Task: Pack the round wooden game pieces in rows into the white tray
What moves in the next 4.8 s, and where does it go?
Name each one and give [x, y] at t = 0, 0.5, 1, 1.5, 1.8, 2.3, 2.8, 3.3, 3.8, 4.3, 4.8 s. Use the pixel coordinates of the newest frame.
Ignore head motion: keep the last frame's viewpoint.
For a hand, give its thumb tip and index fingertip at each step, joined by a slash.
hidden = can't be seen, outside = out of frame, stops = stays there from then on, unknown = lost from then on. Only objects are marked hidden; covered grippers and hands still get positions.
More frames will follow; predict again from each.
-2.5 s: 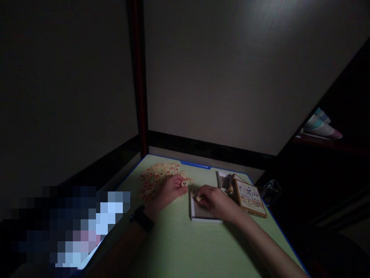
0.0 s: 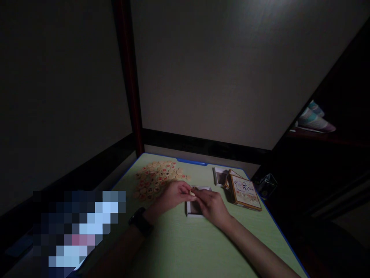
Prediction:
left hand: [195, 198]/[189, 193] [190, 201]/[185, 201] [189, 202]/[185, 201] [190, 201]/[185, 201] [185, 191]/[179, 197] [163, 171]/[163, 175] [162, 176]/[164, 175] [156, 176]/[159, 175] [170, 184]/[168, 187] [187, 211]/[184, 209] [189, 213]/[185, 210]
right hand: [195, 198]/[188, 192] [193, 200]/[187, 197] [194, 199]/[188, 197] [194, 198]/[187, 195] [195, 199]/[188, 190] [208, 178]/[205, 175] [206, 182]/[201, 180] [199, 172]/[195, 172] [189, 174]/[183, 173] [182, 177]/[175, 176] [180, 177]/[175, 175]

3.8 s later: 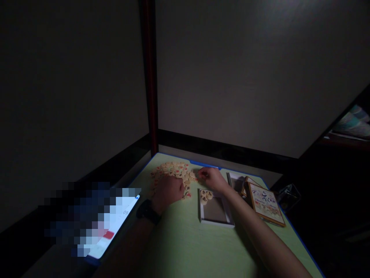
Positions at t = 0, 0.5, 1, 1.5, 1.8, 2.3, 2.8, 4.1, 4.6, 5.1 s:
round wooden game piece: hidden [190, 175] [191, 176] [195, 176] [196, 183] [193, 182] hidden hidden hidden hidden
left hand: [183, 186]/[181, 189] [200, 216]/[197, 214] [202, 218]/[198, 214] [200, 216]/[197, 213] [173, 175]/[172, 176] [161, 174]/[166, 171] [158, 171]/[162, 169] [158, 187]/[159, 185] [158, 182]/[163, 181] [163, 178]/[168, 176]
right hand: [202, 177]/[196, 176] [195, 180]/[187, 178] [192, 179]/[188, 177] [197, 180]/[194, 177] [199, 186]/[194, 186] [197, 186]/[193, 189] [182, 175]/[179, 179] unknown

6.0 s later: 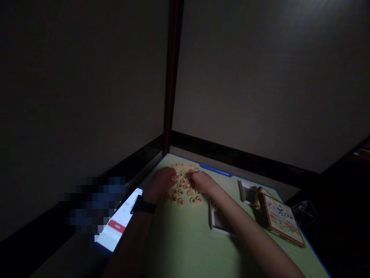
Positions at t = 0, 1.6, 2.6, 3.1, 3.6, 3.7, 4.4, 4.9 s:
round wooden game piece: [174, 178] hidden [165, 157] [167, 159] [169, 160] [169, 160] [164, 158] [164, 158]
right hand: [193, 183]/[190, 183] [192, 177]/[186, 170] [198, 176]/[194, 178] [195, 176]/[190, 177] [196, 175]/[191, 176] [195, 175]/[191, 176] [198, 179]/[194, 181] [198, 181]/[194, 182]

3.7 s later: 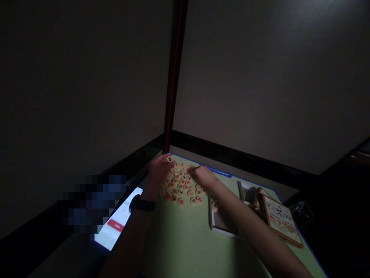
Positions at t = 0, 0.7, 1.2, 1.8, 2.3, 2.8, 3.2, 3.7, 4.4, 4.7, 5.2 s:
round wooden game piece: [169, 159] [165, 158] [165, 157] [165, 157] [163, 156] [162, 156] stops
round wooden game piece: hidden hidden hidden hidden hidden hidden hidden hidden hidden [173, 171] [167, 176]
left hand: [174, 162]/[171, 157] [170, 160]/[168, 155] [170, 159]/[168, 154] [170, 160]/[168, 155] [169, 159]/[166, 154] [166, 159]/[164, 154] [165, 158]/[163, 153] [163, 157]/[160, 152] [163, 157]/[160, 152] [163, 157]/[160, 152] [165, 159]/[162, 153]
right hand: [195, 175]/[191, 176] [198, 179]/[194, 181] [198, 181]/[194, 182] [179, 182]/[172, 180] [170, 177]/[168, 178] [175, 175]/[170, 177] [169, 177]/[166, 177] [171, 169]/[167, 170] [170, 175]/[164, 173] [174, 174]/[168, 174] [170, 178]/[165, 178]

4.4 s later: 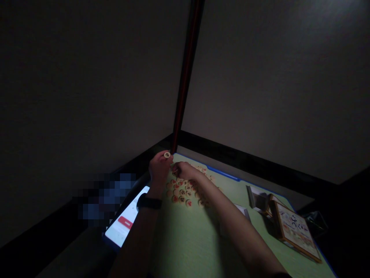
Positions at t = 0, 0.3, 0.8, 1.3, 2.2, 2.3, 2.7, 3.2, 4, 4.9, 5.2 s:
round wooden game piece: [166, 154] [167, 155] [169, 156] [192, 171] [216, 197] [216, 197] [216, 198] [228, 210] [237, 211] [230, 213] [229, 212]
round wooden game piece: hidden [180, 172] [175, 176] [205, 178] [229, 215] stops
left hand: [171, 157]/[169, 152] [172, 157]/[169, 152] [174, 159]/[171, 153] [195, 176]/[195, 172] [214, 200]/[217, 192] [214, 200]/[217, 192] [214, 202]/[216, 195] [224, 211]/[230, 208] [220, 206]/[213, 214] [222, 213]/[217, 220] [223, 213]/[218, 219]
right hand: [178, 175]/[171, 173] [182, 175]/[175, 174] [177, 179]/[173, 178] [204, 184]/[201, 178] [232, 221]/[230, 212] [232, 221]/[231, 212] [230, 218]/[229, 211] [228, 208]/[231, 209] [237, 212]/[231, 206] [229, 218]/[230, 210] [228, 218]/[228, 210]

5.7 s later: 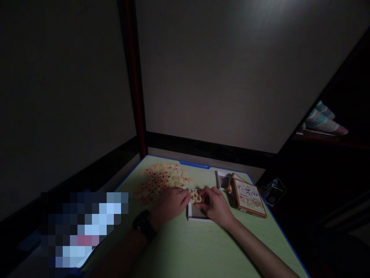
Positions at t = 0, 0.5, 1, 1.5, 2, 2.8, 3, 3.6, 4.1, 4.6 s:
round wooden game piece: hidden hidden hidden hidden hidden [201, 196] [201, 198] [205, 208] [197, 210] [193, 206]
left hand: [188, 194]/[186, 201] [151, 176]/[151, 178] [161, 175]/[165, 177] [161, 175]/[164, 176] [169, 177]/[170, 176] [198, 197]/[206, 193] [199, 199]/[204, 197] [190, 190]/[194, 183] stops
right hand: [198, 205]/[199, 197] [213, 185]/[213, 192] [212, 185]/[213, 194] [212, 185]/[213, 195] [212, 185]/[212, 195] [201, 203]/[201, 189] [201, 205]/[201, 191] [205, 210]/[202, 213] [199, 212]/[196, 216] [195, 211]/[191, 210]

